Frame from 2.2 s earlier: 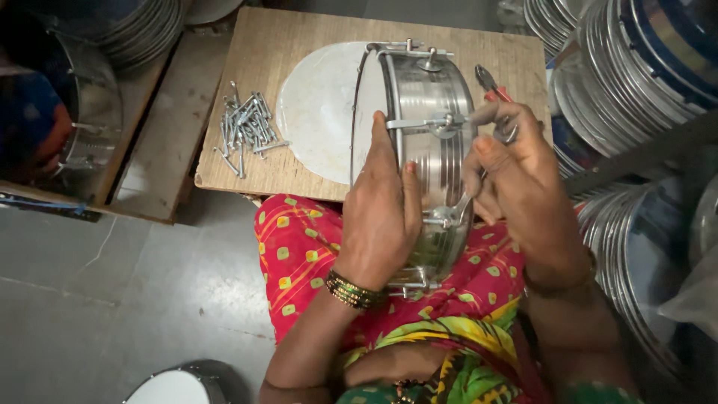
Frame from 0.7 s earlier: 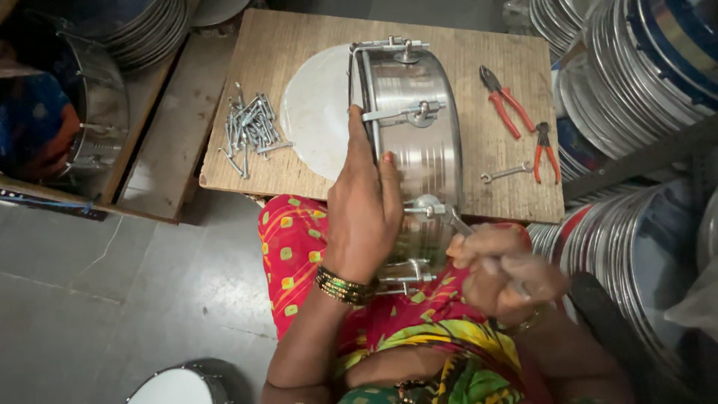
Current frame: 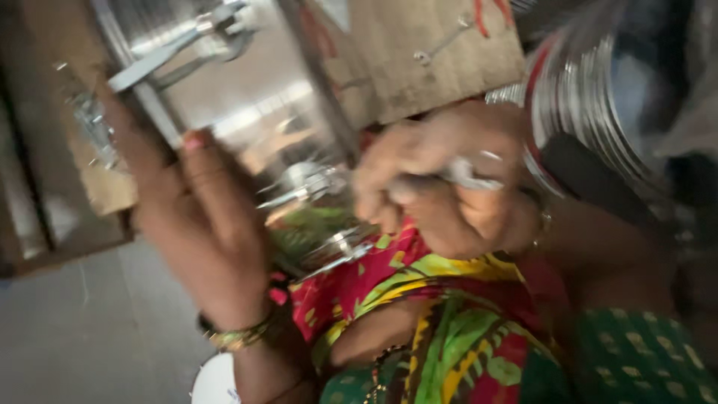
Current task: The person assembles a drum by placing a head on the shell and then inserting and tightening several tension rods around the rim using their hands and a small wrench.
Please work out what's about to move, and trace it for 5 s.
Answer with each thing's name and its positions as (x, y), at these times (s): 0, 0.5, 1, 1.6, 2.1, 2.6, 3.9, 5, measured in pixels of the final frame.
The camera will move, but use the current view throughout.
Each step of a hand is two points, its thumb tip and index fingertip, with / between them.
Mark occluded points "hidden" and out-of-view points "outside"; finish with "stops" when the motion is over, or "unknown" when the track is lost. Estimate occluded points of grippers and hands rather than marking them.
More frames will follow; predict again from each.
steel drum with white head: (230, 129) (276, 94) (299, 103) (299, 117) (277, 127) (283, 128) (281, 134) (291, 145)
large silver open-end wrench: (421, 177) (417, 170) (463, 186) (442, 154) (440, 209) (407, 134) (453, 173) (480, 141)
left hand: (193, 130)/(102, 90) (211, 115)/(225, 150) (265, 109)/(179, 41) (284, 128)/(203, 66) (260, 121)/(159, 58) (283, 142)/(192, 82) (274, 145)/(187, 91) (287, 192)/(194, 148)
right hand: (407, 180)/(415, 148) (391, 192)/(394, 172) (496, 203)/(514, 169) (434, 129)/(456, 87) (450, 223)/(460, 211) (398, 86)/(406, 53) (468, 156)/(508, 116) (503, 120)/(543, 86)

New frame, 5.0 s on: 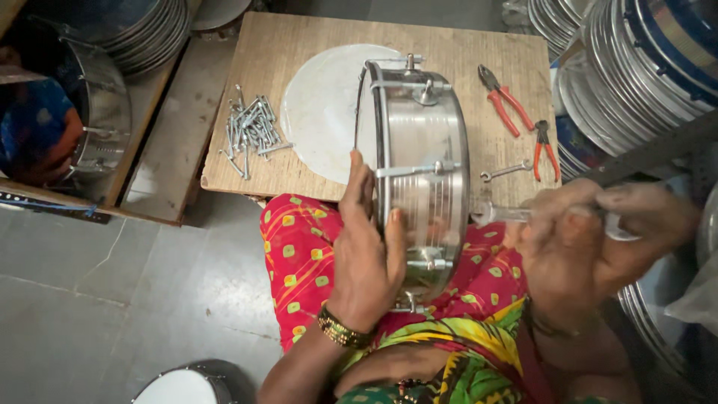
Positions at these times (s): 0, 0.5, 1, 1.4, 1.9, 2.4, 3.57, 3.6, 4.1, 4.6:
large silver open-end wrench: (555, 219) (504, 237) (490, 160) (537, 213) (491, 246) (530, 218) (500, 267) (496, 267) (477, 182) (497, 266)
left hand: (393, 213)/(351, 162) (392, 239)/(367, 202) (391, 241)/(368, 203) (391, 246)/(363, 195) (400, 256)/(369, 205) (400, 261)/(379, 214) (395, 264)/(369, 212) (395, 265)/(369, 212) (398, 265)/(377, 219) (399, 269)/(376, 222)
right hand: (575, 210)/(606, 197) (505, 245)/(525, 245) (491, 130)/(496, 102) (523, 215)/(525, 188) (469, 260)/(505, 258) (523, 207)/(546, 183) (492, 269)/(523, 262) (485, 279)/(515, 276) (480, 148)/(481, 131) (492, 293)/(504, 289)

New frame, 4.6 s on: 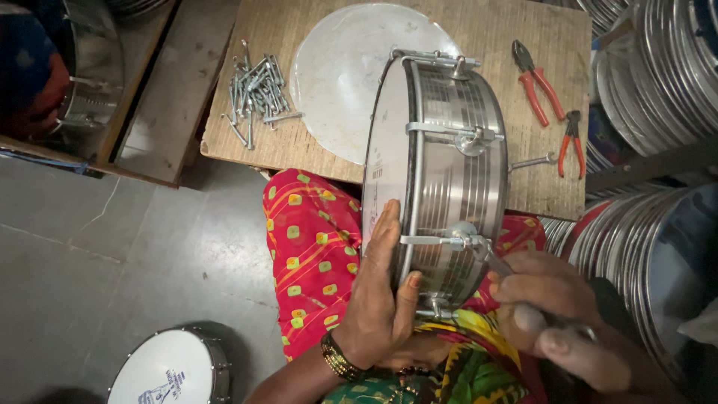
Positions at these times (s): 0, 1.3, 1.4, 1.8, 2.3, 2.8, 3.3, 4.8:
large silver open-end wrench: (532, 294) (541, 205) (567, 249) (538, 229) (549, 279) (509, 196) (532, 293) (524, 330)
left hand: (411, 272)/(391, 222) (408, 273)/(390, 223) (410, 274)/(390, 224) (413, 280)/(393, 228) (411, 277)/(391, 224) (412, 281)/(394, 228) (410, 284)/(395, 232) (427, 282)/(405, 211)
right hand: (522, 323)/(539, 326) (552, 196)/(569, 146) (573, 279)/(562, 260) (530, 222)/(549, 191) (556, 284)/(596, 254) (521, 165)/(511, 137) (531, 300)/(529, 282) (511, 359)/(523, 347)

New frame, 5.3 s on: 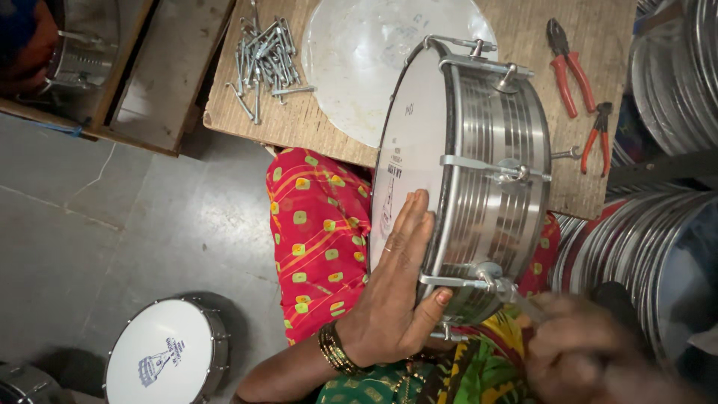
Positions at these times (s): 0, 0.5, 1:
large silver open-end wrench: (550, 331) (610, 317) (571, 319)
right hand: (580, 363)/(590, 352) (604, 299)/(630, 267) (580, 322)/(594, 308)

